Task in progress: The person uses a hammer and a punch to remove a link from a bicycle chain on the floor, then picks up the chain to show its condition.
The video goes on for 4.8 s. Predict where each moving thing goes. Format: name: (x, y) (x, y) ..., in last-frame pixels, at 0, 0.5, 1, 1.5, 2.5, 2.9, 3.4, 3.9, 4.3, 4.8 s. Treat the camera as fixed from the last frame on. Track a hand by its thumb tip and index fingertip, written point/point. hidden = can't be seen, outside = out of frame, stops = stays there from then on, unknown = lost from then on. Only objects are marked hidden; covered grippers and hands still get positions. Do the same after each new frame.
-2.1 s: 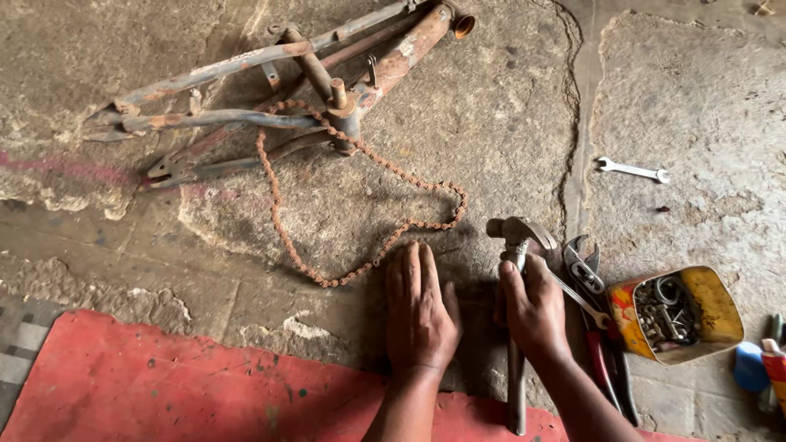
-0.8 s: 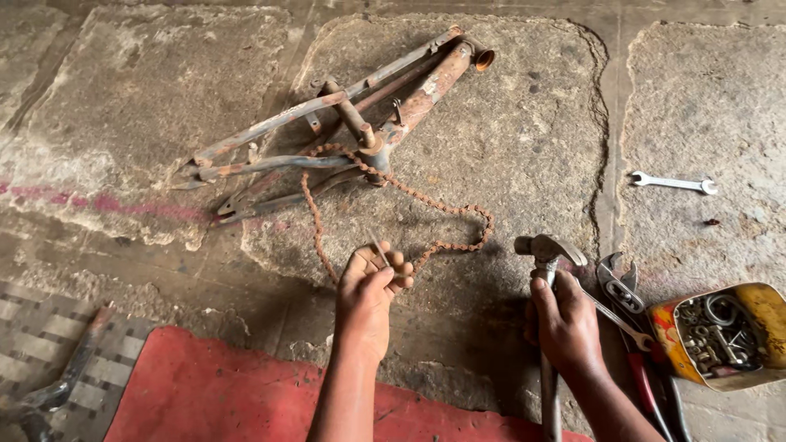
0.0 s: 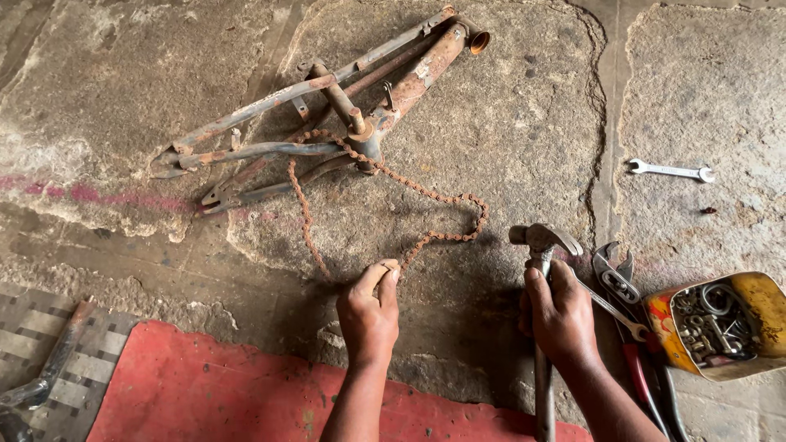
rusty bicycle chain: (393, 221) (373, 219) (348, 229) (343, 239) (348, 237) (351, 235) (358, 237) (356, 226) (362, 228) outside
steel claw hammer: (542, 307) (536, 298) (431, 276) (429, 277) (428, 274) (428, 275) (496, 292) (530, 331) stops
thin metal punch: (393, 268) (388, 267) (382, 274) (381, 278) (383, 276) hidden hidden hidden hidden hidden
left hand: (393, 269)/(392, 263) (388, 271)/(388, 269) (386, 277)/(383, 279) (382, 280)/(380, 280) (385, 279)/(384, 284) (386, 280)/(381, 283) (388, 285)/(379, 272) (386, 282)/(380, 274) (383, 280)/(383, 270) (262, 331)/(283, 300)
right hand: (531, 272)/(528, 277) (510, 267)/(511, 276) (412, 295)/(417, 280) (413, 296)/(419, 280) (412, 292)/(411, 272) (411, 294)/(413, 272) (465, 290)/(470, 271) (399, 258)/(399, 257) (510, 262)/(528, 225) (324, 374)/(314, 267)

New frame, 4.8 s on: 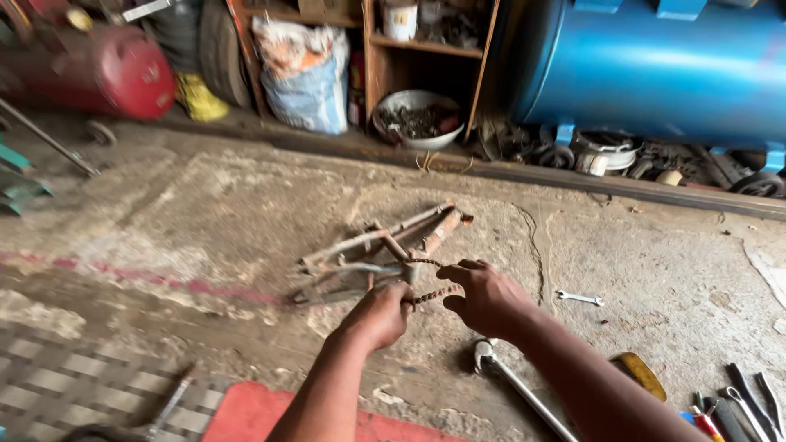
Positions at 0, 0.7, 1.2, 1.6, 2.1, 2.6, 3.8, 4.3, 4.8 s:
rusty bicycle chain: (430, 292) (422, 264) (470, 263) (454, 269) (424, 272) (416, 272) (428, 184) (423, 84) outside
left hand: (409, 303)/(411, 298) (417, 255)/(427, 254) (468, 275)/(468, 265) (454, 276)/(455, 269) (424, 288)/(423, 278) (408, 294)/(406, 298) (378, 249)/(375, 234) (394, 185)/(390, 163) outside
right hand: (445, 301)/(438, 274) (430, 252)/(422, 265) (603, 317)/(606, 317) (563, 264)/(565, 255) (429, 285)/(426, 284) (419, 284)/(421, 290) (454, 92)/(442, 113) outside outside

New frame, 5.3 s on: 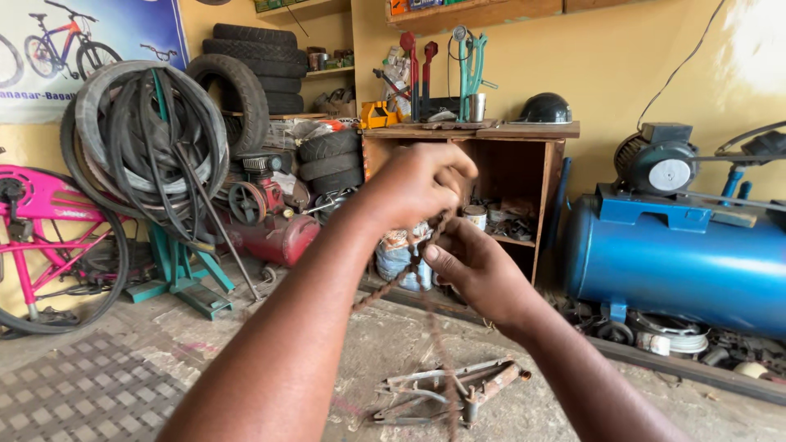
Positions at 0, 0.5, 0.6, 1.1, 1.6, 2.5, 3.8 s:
rusty bicycle chain: (424, 255) (529, 262) (539, 279) (552, 292) (553, 295) (563, 322) (538, 291)
left hand: (450, 192)/(470, 175) (538, 274)/(536, 262) (547, 298)/(540, 301) (553, 267)/(557, 256) (563, 248)/(565, 236) (547, 323)/(541, 301) (523, 293)/(525, 290)
right hand: (431, 250)/(429, 235) (544, 259)/(542, 261) (554, 265)/(554, 265) (543, 314)/(550, 305) (538, 331)/(534, 321) (559, 297)/(559, 300) (555, 298)/(551, 298)

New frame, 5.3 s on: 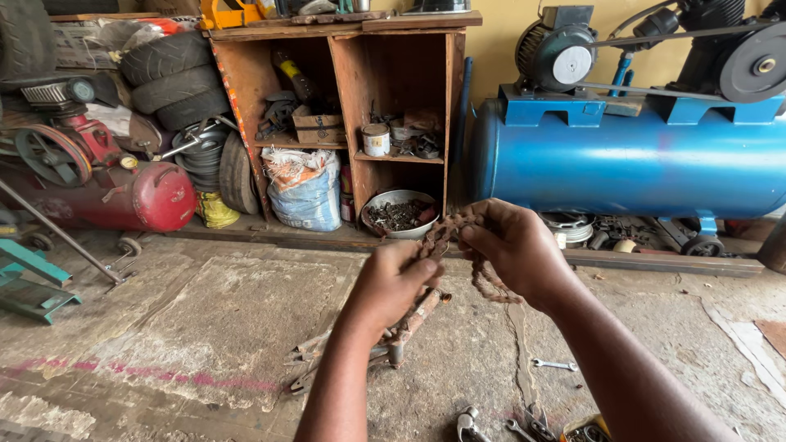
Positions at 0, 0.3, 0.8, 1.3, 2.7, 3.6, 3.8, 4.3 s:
rusty bicycle chain: (445, 239) (454, 260) (461, 262) (434, 230) (419, 219) (424, 206) (428, 208) (434, 213)
left hand: (436, 263)/(437, 272) (471, 281)/(460, 291) (475, 285)/(475, 288) (413, 242)/(410, 232) (398, 225)/(391, 205) (397, 212)/(395, 199) (403, 217)/(403, 205) (407, 219)/(406, 212)
right hand: (467, 231)/(463, 229) (468, 216)/(462, 217) (473, 211)/(469, 209) (487, 241)/(488, 246) (477, 227)/(473, 222) (489, 202)/(473, 199) (493, 199)/(477, 209) (498, 196)/(481, 207)

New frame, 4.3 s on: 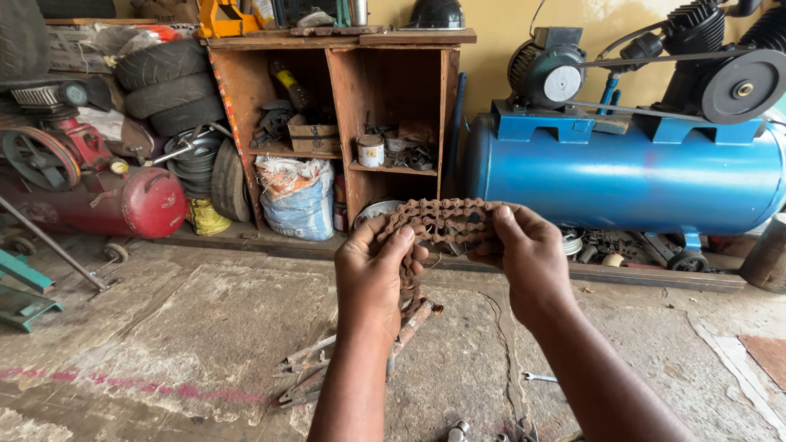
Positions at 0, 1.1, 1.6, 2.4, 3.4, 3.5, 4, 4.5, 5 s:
rusty bicycle chain: (436, 223) (435, 237) (429, 229) (401, 230) (427, 252) (426, 259) (401, 260) (343, 268) outside
left hand: (410, 229)/(409, 222) (399, 217)/(401, 238) (406, 231)/(402, 225) (405, 242)/(400, 241) (376, 217)/(434, 223) (405, 230)/(418, 246) (344, 219)/(391, 213) (255, 240)/(339, 218) outside/(36, 358)
right hand: (500, 209)/(483, 218) (479, 213)/(469, 233) (488, 209)/(472, 219) (420, 257)/(428, 217) (404, 282)/(445, 197) (404, 300)/(429, 203) (412, 307)/(418, 221) (373, 314)/(389, 235) outside/(104, 380)

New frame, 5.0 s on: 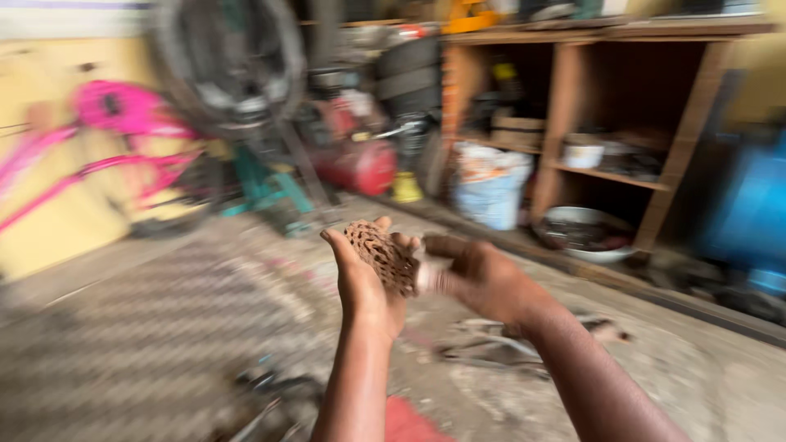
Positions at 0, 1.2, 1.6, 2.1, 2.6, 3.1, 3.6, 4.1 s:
rusty bicycle chain: (381, 255) outside outside outside stops
small rusty ring bracket: hidden hidden (188, 406) (188, 406) (188, 406) (188, 406) (188, 406) (195, 379)
left hand: (326, 229)/(387, 219) outside outside outside outside outside (255, 405)/(246, 414) (227, 389)/(215, 391)
right hand: (420, 283)/(421, 244) outside outside outside/(143, 435) outside/(168, 418) (174, 382)/(191, 352) (243, 344)/(256, 323) (250, 317)/(261, 302)

